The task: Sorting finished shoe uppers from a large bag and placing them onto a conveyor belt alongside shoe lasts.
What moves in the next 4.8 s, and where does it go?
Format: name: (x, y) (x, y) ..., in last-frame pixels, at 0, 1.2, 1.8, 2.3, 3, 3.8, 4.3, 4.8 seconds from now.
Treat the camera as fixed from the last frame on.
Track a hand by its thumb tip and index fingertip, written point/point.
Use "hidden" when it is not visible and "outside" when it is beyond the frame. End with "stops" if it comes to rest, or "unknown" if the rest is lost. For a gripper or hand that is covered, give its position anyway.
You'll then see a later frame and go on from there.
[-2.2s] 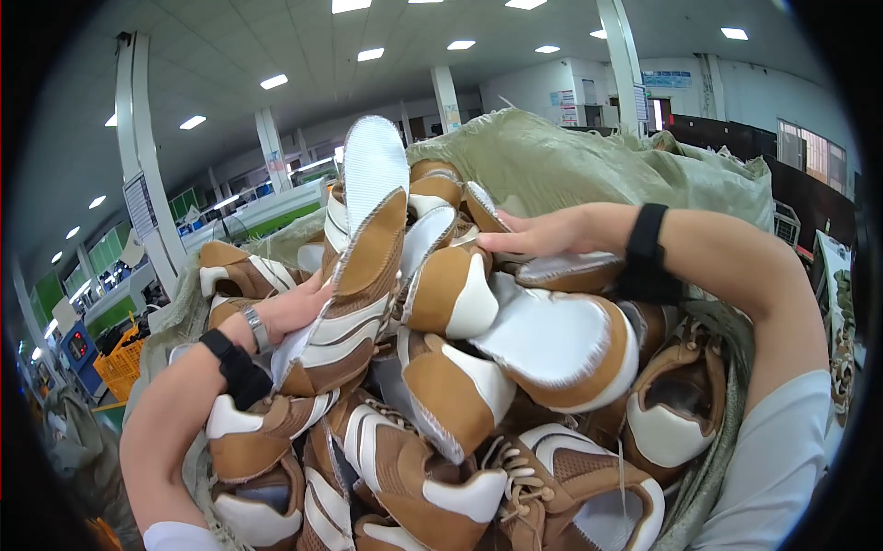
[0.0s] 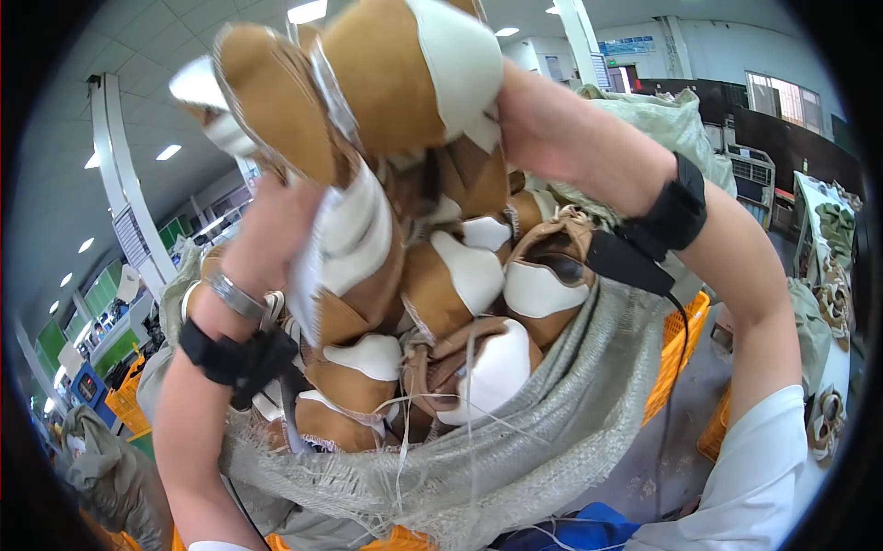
bunch of brown and white shoe uppers: (366, 138) hidden (844, 272) (824, 323) hidden hidden hidden hidden
brown and white shoe upper: hidden hidden hidden hidden (840, 311) (846, 277) (828, 255) (818, 227)
brown and white shoe upper: hidden hidden hidden hidden (823, 298) (812, 296) (805, 299) (821, 252)
brown and white shoe upper: hidden hidden hidden hidden (835, 393) (833, 380) (839, 374) (839, 374)

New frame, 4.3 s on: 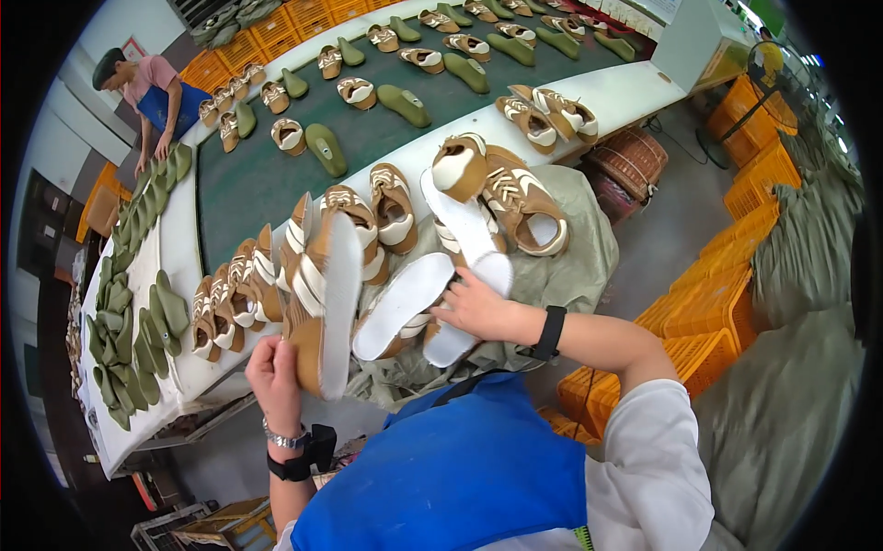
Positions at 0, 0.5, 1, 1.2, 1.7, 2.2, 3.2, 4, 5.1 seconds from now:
brown and white shoe upper: (324, 303) (281, 392) (294, 413) (283, 413) (262, 425) (150, 407) (153, 251) stops
brown and white shoe upper: (465, 311) (375, 321) (315, 324) (315, 322) (260, 347) (201, 385) (160, 221) stops
brown and white shoe upper: (462, 223) (462, 223) (456, 227) (474, 225) (491, 266) (176, 281) (197, 165) stops
green shoe last: hidden hidden hidden hidden hidden (173, 303) (173, 303) (179, 316) (272, 164)
green shoe last: hidden hidden hidden hidden hidden (156, 321) (156, 321) (165, 318) (213, 208)
left hand: (286, 343)/(288, 342) (266, 392)/(282, 333) (279, 387)/(289, 381) (255, 385)/(266, 380) (206, 377)/(207, 341) (153, 382)/(144, 322) (157, 252)/(156, 233) (176, 329)/(173, 320) (219, 235)/(214, 220)
right hand: (459, 319)/(445, 308) (399, 343)/(388, 340) (438, 270)/(453, 256) (495, 255)/(505, 257) (445, 317)/(453, 308) (143, 394)/(148, 375) (179, 296)/(181, 289) (179, 322)/(187, 324) (274, 187)/(275, 177)

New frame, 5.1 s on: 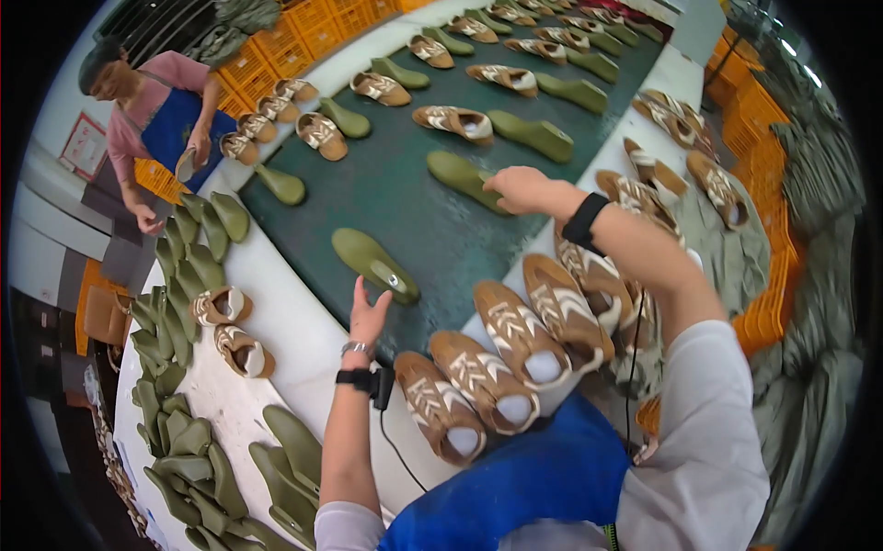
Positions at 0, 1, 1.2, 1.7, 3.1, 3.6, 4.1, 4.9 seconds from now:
green shoe last: (466, 180) (494, 151) stops
brown and white shoe upper: (439, 408) (347, 349) (306, 276) (326, 249) stops
brown and white shoe upper: (521, 335) (441, 182) (418, 175) (403, 164) (425, 131) stops
green shoe last: (295, 444) (295, 444) (295, 444) (295, 444) (331, 414) (374, 412) (377, 407) (381, 405)
green shoe last: (287, 479) (287, 479) (287, 479) (287, 479) (309, 459) (349, 425) stops
green shoe last: (282, 485) (282, 485) (282, 485) (282, 485) (282, 485) (277, 476) (332, 456) (332, 456)
green shoe last: (309, 532) (309, 532) (309, 532) (309, 532) (309, 532) (309, 532) (312, 527) (308, 491)
left hand: (387, 297)/(357, 280) (401, 401)/(389, 395) (349, 306)/(336, 302) (340, 334)/(316, 316) (349, 456)/(314, 449) (291, 480)/(276, 478) (292, 496)/(266, 499) (329, 512)/(306, 503)
right hand: (504, 209)/(490, 196) (470, 208)/(466, 189) (433, 190)/(429, 177) (436, 200)/(412, 187) (345, 427)/(329, 412) (385, 429)/(369, 408) (388, 423)/(374, 400) (392, 422)/(379, 400)

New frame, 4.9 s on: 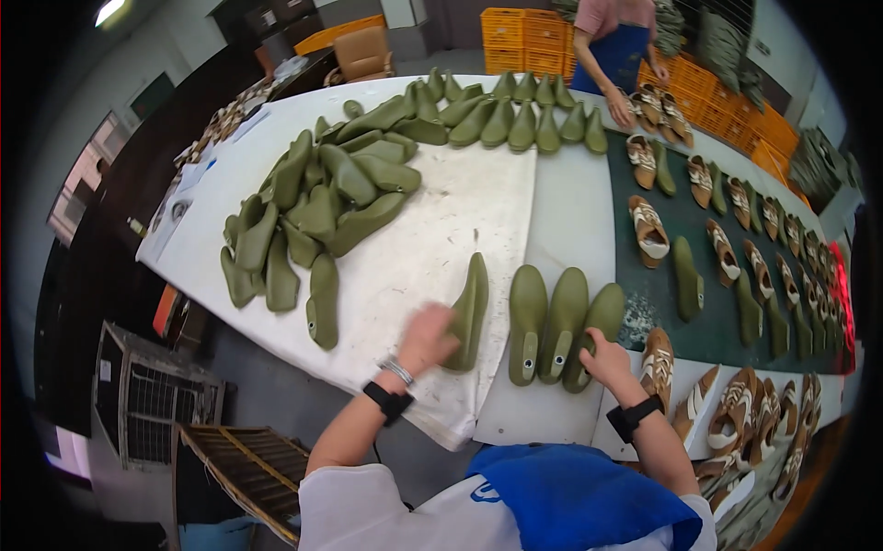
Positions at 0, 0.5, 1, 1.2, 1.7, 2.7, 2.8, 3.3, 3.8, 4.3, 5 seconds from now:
green shoe last: (323, 300) (397, 296) (526, 181) stops
brown and white shoe upper: (694, 404) (694, 404) (694, 404) (694, 404) (710, 416) (793, 485) (793, 485) (793, 485) (793, 485) hidden hidden
brown and white shoe upper: hidden hidden (737, 491) (737, 491) (737, 491) (745, 466) (722, 418) (699, 401) (742, 405) (724, 405) (703, 405)
brown and white shoe upper: hidden hidden (716, 463) (716, 463) (716, 463) (716, 463) (716, 463) (712, 454) (730, 497) (735, 462) (745, 422)
brown and white shoe upper: (655, 369) (655, 369) (655, 369) (655, 369) (667, 388) (760, 444) (771, 453) stops
left hand: (439, 344)/(442, 316) (391, 316)/(376, 299) (490, 192)/(490, 167) (534, 288)/(544, 264) (618, 421)/(643, 401) (702, 439)/(726, 419) (705, 449)/(739, 424) (678, 412)/(703, 397) (745, 442)/(761, 414) (765, 383)/(758, 399) (684, 430)/(703, 395)
right hand: (585, 351)/(591, 331) (580, 348)/(586, 330) (571, 358)/(583, 334) (598, 385)/(612, 360) (696, 433)/(691, 418) (733, 515)/(740, 491) (728, 471)/(717, 453) (681, 480)/(685, 475) (731, 539)/(742, 517) (745, 498)/(741, 473) (746, 435)/(750, 429)

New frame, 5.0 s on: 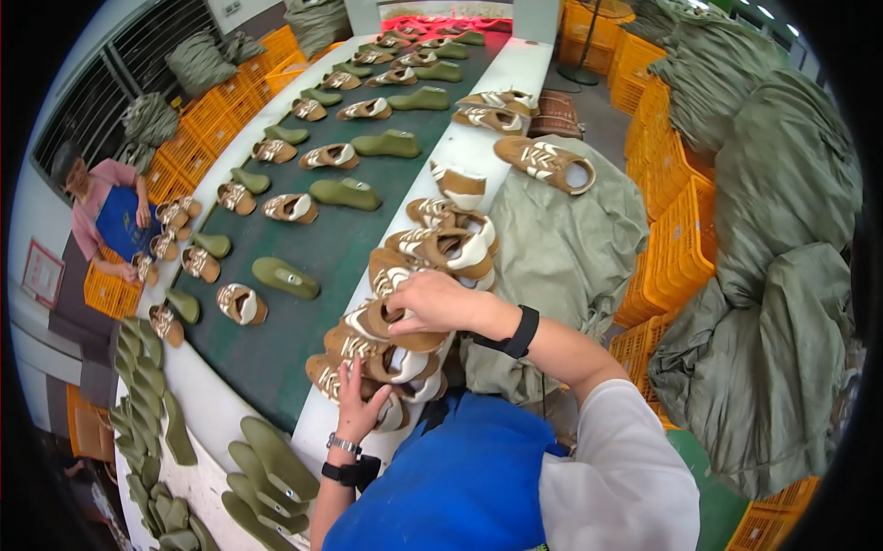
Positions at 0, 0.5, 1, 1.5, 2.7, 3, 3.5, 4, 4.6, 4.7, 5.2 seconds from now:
green shoe last: (279, 457) (279, 457) (279, 457) (279, 457) (279, 457) (279, 457) (279, 457) (268, 463) (262, 422) (264, 397) (266, 348)
brown and white shoe upper: (545, 164) (543, 165) (476, 154) (399, 280) (287, 443) (284, 488) (236, 474) (217, 499) (197, 495) (190, 492) (181, 387)
left hand: (389, 392)/(358, 358) (352, 398)/(332, 377) (339, 364)/(322, 343) (408, 371)/(377, 332) (238, 445)/(263, 430) (251, 467)/(270, 470) (264, 485)/(260, 471) (246, 509)/(242, 490) (227, 513)/(225, 494) (219, 512)/(220, 492) (188, 392)/(199, 378)
right hand: (401, 337)/(405, 317) (567, 188)/(571, 185) (536, 153)/(518, 158) (425, 293)/(434, 284) (380, 417)/(351, 381) (373, 490)/(347, 471) (304, 496)/(283, 481) (271, 488)/(254, 467) (291, 447)/(282, 439) (284, 409)/(277, 404) (292, 356)/(284, 355)

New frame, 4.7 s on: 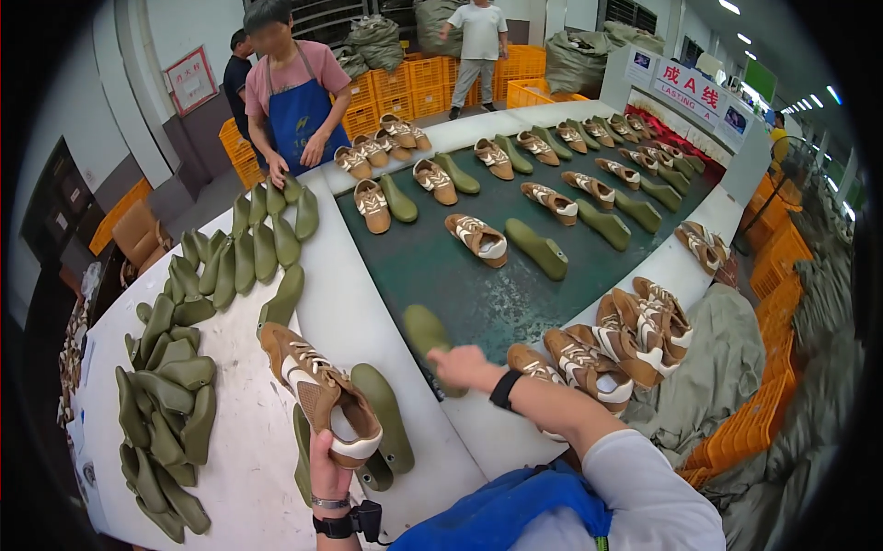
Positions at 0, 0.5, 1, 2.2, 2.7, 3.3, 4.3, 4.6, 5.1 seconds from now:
green shoe last: (432, 346) (464, 311) (468, 313) (484, 294) stops
green shoe last: (385, 413) (385, 413) (385, 413) (416, 352) (423, 349) (429, 341) (427, 346) (435, 348) (435, 348)
green shoe last: (302, 461) (302, 461) (302, 461) (313, 442) (338, 459) (355, 451) (381, 443) (387, 463) (403, 454)
brown and white shoe upper: (323, 391) (382, 289) (416, 272) (432, 253) stops
brown and white shoe upper: (535, 369) (535, 369) (535, 369) (535, 369) (535, 369) (535, 369) (535, 369) (550, 388) (558, 388)
left hand: (322, 429)/(331, 406) (375, 289)/(390, 285) (411, 285)/(415, 288) (328, 467)/(295, 448) (370, 481)/(326, 465) (387, 476)/(343, 457) (414, 469)/(370, 450) (392, 463)/(363, 442) (516, 441)/(513, 415)
right hand: (446, 369)/(438, 360) (480, 329)/(469, 323) (482, 336)/(474, 326) (429, 388)/(422, 381) (437, 368)/(429, 361) (444, 370)/(437, 362) (446, 376)/(450, 357) (531, 434)/(534, 421) (570, 415)/(567, 410)

